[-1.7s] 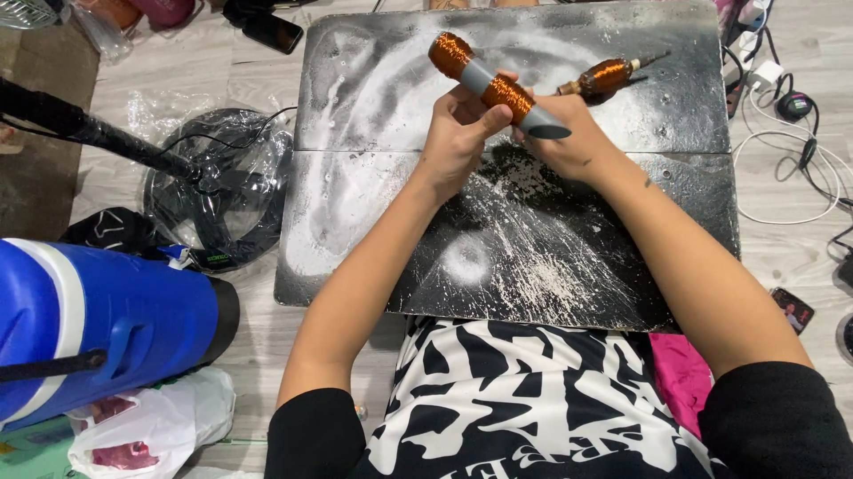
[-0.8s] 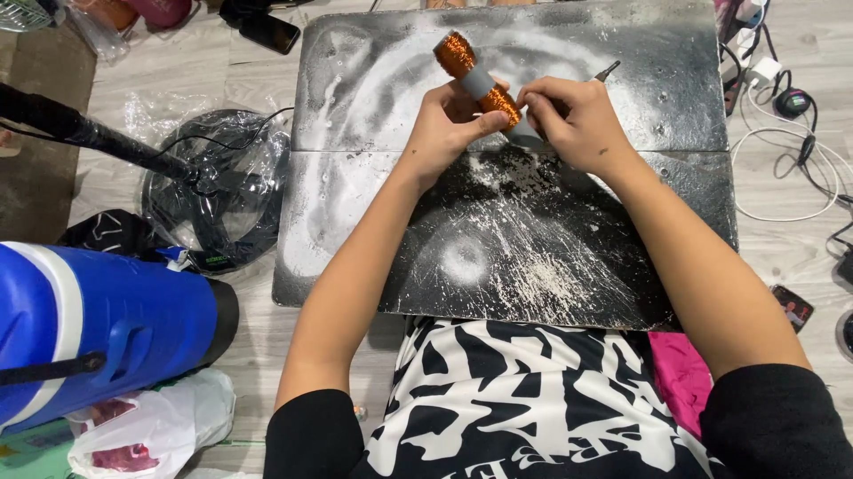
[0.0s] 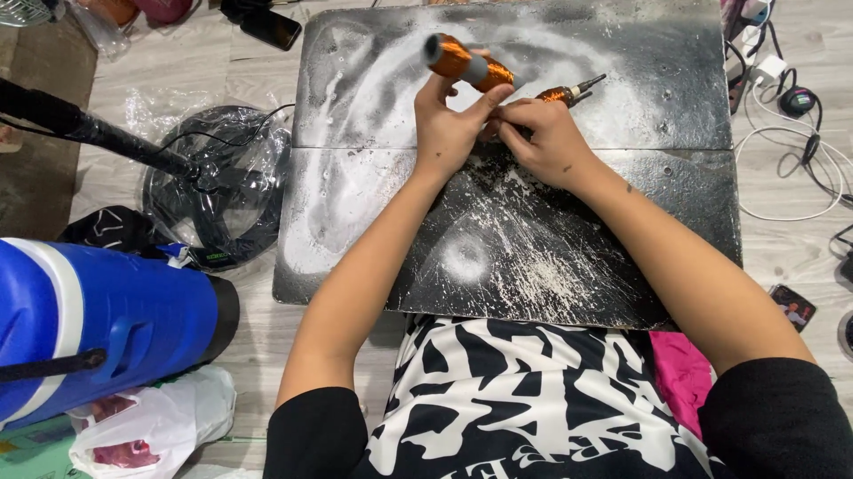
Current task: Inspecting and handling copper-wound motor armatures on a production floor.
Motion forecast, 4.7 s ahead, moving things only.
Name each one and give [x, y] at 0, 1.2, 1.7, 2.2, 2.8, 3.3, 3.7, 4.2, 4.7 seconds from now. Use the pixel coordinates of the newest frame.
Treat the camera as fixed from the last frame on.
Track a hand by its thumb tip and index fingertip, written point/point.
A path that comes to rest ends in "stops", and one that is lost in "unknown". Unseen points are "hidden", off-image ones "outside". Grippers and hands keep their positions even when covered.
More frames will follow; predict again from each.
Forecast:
gray plastic tube wound with copper wire: [473, 68] [491, 71] [489, 76] [492, 77] [436, 50] [412, 48] [377, 42] [373, 38] [347, 35]
copper-wound motor armature with metal shaft: [557, 97] [557, 97] [550, 107] [549, 105] [562, 91] [578, 71] [581, 72] [570, 91] [568, 90]
left hand: [511, 96]/[491, 58] [499, 111]/[484, 51] [496, 117]/[486, 57] [495, 117]/[487, 58] [449, 84]/[429, 26] [426, 87]/[404, 25] [389, 73]/[365, 19] [386, 66]/[357, 14] [365, 58]/[329, 9]
right hand: [502, 129]/[493, 133] [518, 118]/[508, 110] [566, 131]/[556, 83] [571, 116]/[568, 94] [585, 102]/[579, 85] [599, 88]/[601, 76] [603, 87]/[599, 69] [593, 98]/[590, 75] [609, 88]/[606, 67]

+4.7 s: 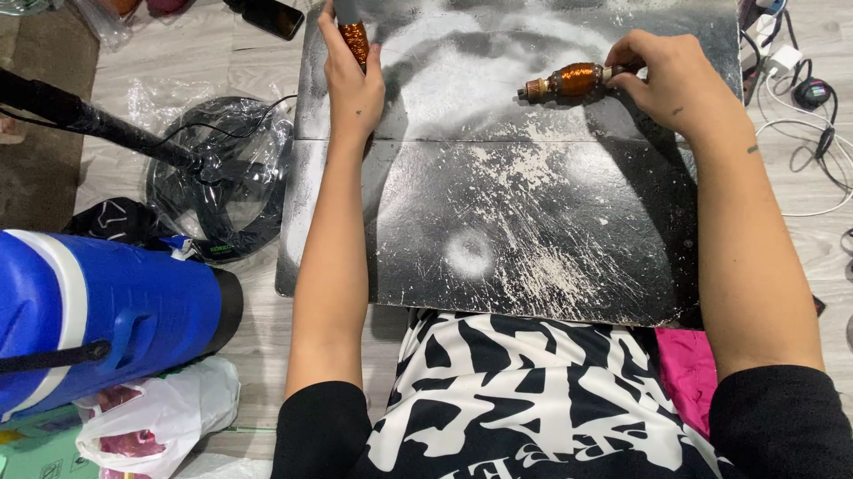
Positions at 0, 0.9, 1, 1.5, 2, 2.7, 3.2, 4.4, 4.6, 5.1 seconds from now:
gray plastic tube wound with copper wire: [350, 24] [262, 32] [258, 35] [217, 61] [219, 64] [212, 75] [224, 52] [502, 54] [509, 60] [515, 63]
copper-wound motor armature with metal shaft: [577, 81] [613, 21] [619, 22] [652, 16] [638, 47] [665, 28] [657, 38] [669, 30] stops
left hand: [369, 47]/outside [298, 54]/[247, 23] [295, 56]/[242, 28] [258, 71]/[207, 62] [260, 71]/[208, 63] [252, 78]/[205, 80] [268, 67]/[208, 53] [509, 82]/[520, 48] [514, 87]/[530, 60] [524, 95]/[533, 60]
right hand: [620, 80]/[617, 58] [645, 48]/[661, 32] [657, 42]/[663, 37] [684, 29]/[683, 31] [681, 37]/[671, 35] [716, 21]/[711, 21] [707, 34]/[697, 27] [542, 105]/[542, 99] [540, 97]/[544, 92] [543, 99]/[548, 93]

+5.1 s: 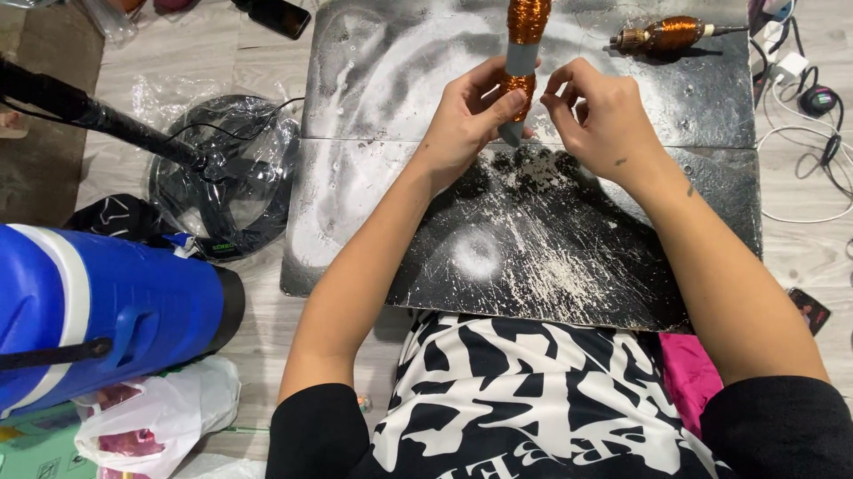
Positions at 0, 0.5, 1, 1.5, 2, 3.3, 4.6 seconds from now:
gray plastic tube wound with copper wire: [521, 65] [515, 65] [511, 72] [496, 63] [500, 69] [512, 86] [504, 78]
left hand: [530, 98]/[540, 63] [523, 99]/[536, 66] [522, 102]/[533, 66] [521, 89]/[511, 49] [529, 104]/[517, 61] [535, 126]/[529, 77] [520, 108]/[524, 67]
right hand: [548, 102]/[553, 95] [547, 103]/[541, 100] [547, 96]/[543, 109] [520, 128]/[507, 139] [559, 93]/[545, 93] [569, 93]/[557, 92] [562, 100]/[552, 101]

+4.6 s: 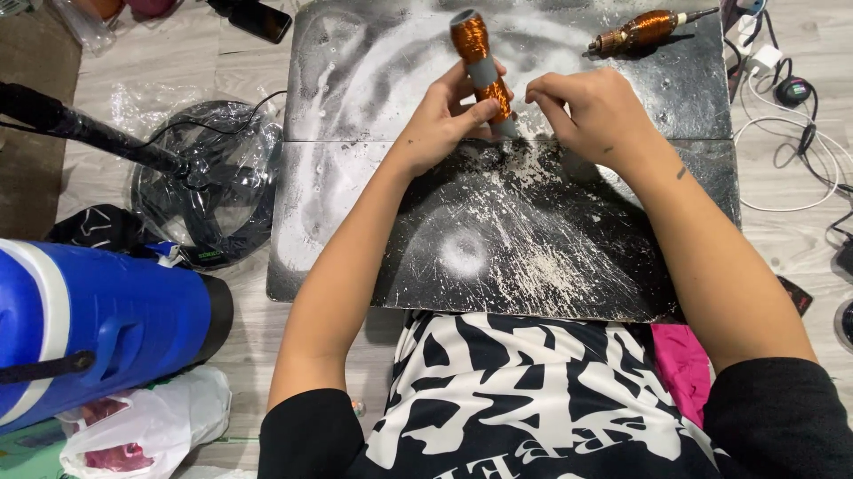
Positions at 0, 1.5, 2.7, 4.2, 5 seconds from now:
left hand: [500, 105]/[503, 64] [498, 121]/[501, 51] [496, 107]/[505, 74] [497, 104]/[495, 65] [507, 113]/[504, 68]
right hand: [541, 96]/[531, 97] [559, 76]/[549, 85] [519, 106]/[524, 101] [540, 94]/[531, 94] [504, 111]/[494, 103]

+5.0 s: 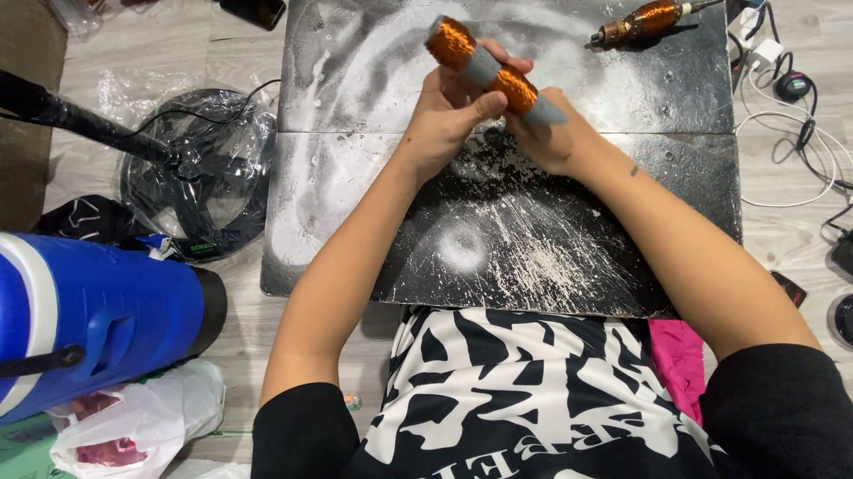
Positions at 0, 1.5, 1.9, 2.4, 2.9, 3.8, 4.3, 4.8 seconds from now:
gray plastic tube wound with copper wire: [493, 73] [480, 58] [481, 72] [495, 87] [476, 61] [495, 89] [486, 62] [485, 71]
left hand: [509, 106]/[507, 60] [503, 85]/[490, 41] [500, 100]/[499, 63] [510, 124]/[513, 80] [501, 92]/[491, 42] [510, 127]/[512, 80] [514, 88]/[501, 45] [503, 92]/[507, 51]
right hand: [504, 105]/[494, 97] [506, 130]/[506, 131] [533, 105]/[528, 107] [540, 93]/[525, 98] [500, 139]/[490, 145] [540, 93]/[524, 90] [512, 120]/[500, 122] [529, 107]/[523, 108]

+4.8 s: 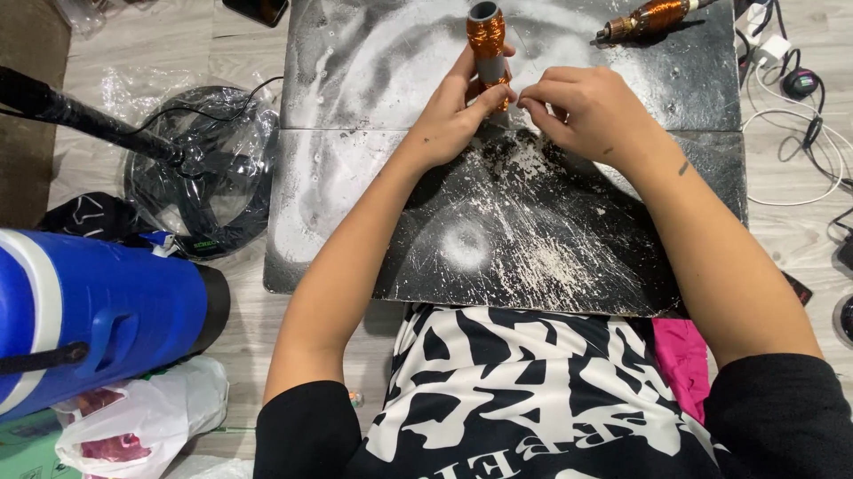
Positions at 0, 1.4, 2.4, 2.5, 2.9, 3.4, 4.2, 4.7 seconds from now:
left hand: [508, 88]/[513, 46] [512, 99]/[504, 48] [514, 95]/[505, 50] [514, 95]/[505, 52] [514, 96]/[505, 51] [511, 96]/[504, 47] [525, 110]/[514, 48] [523, 106]/[516, 53]
right hand: [535, 103]/[528, 104] [544, 92]/[534, 74] [547, 85]/[541, 87] [545, 82]/[538, 84] [539, 92]/[525, 85] [541, 87]/[527, 68] [544, 87]/[551, 95] [561, 98]/[544, 94]

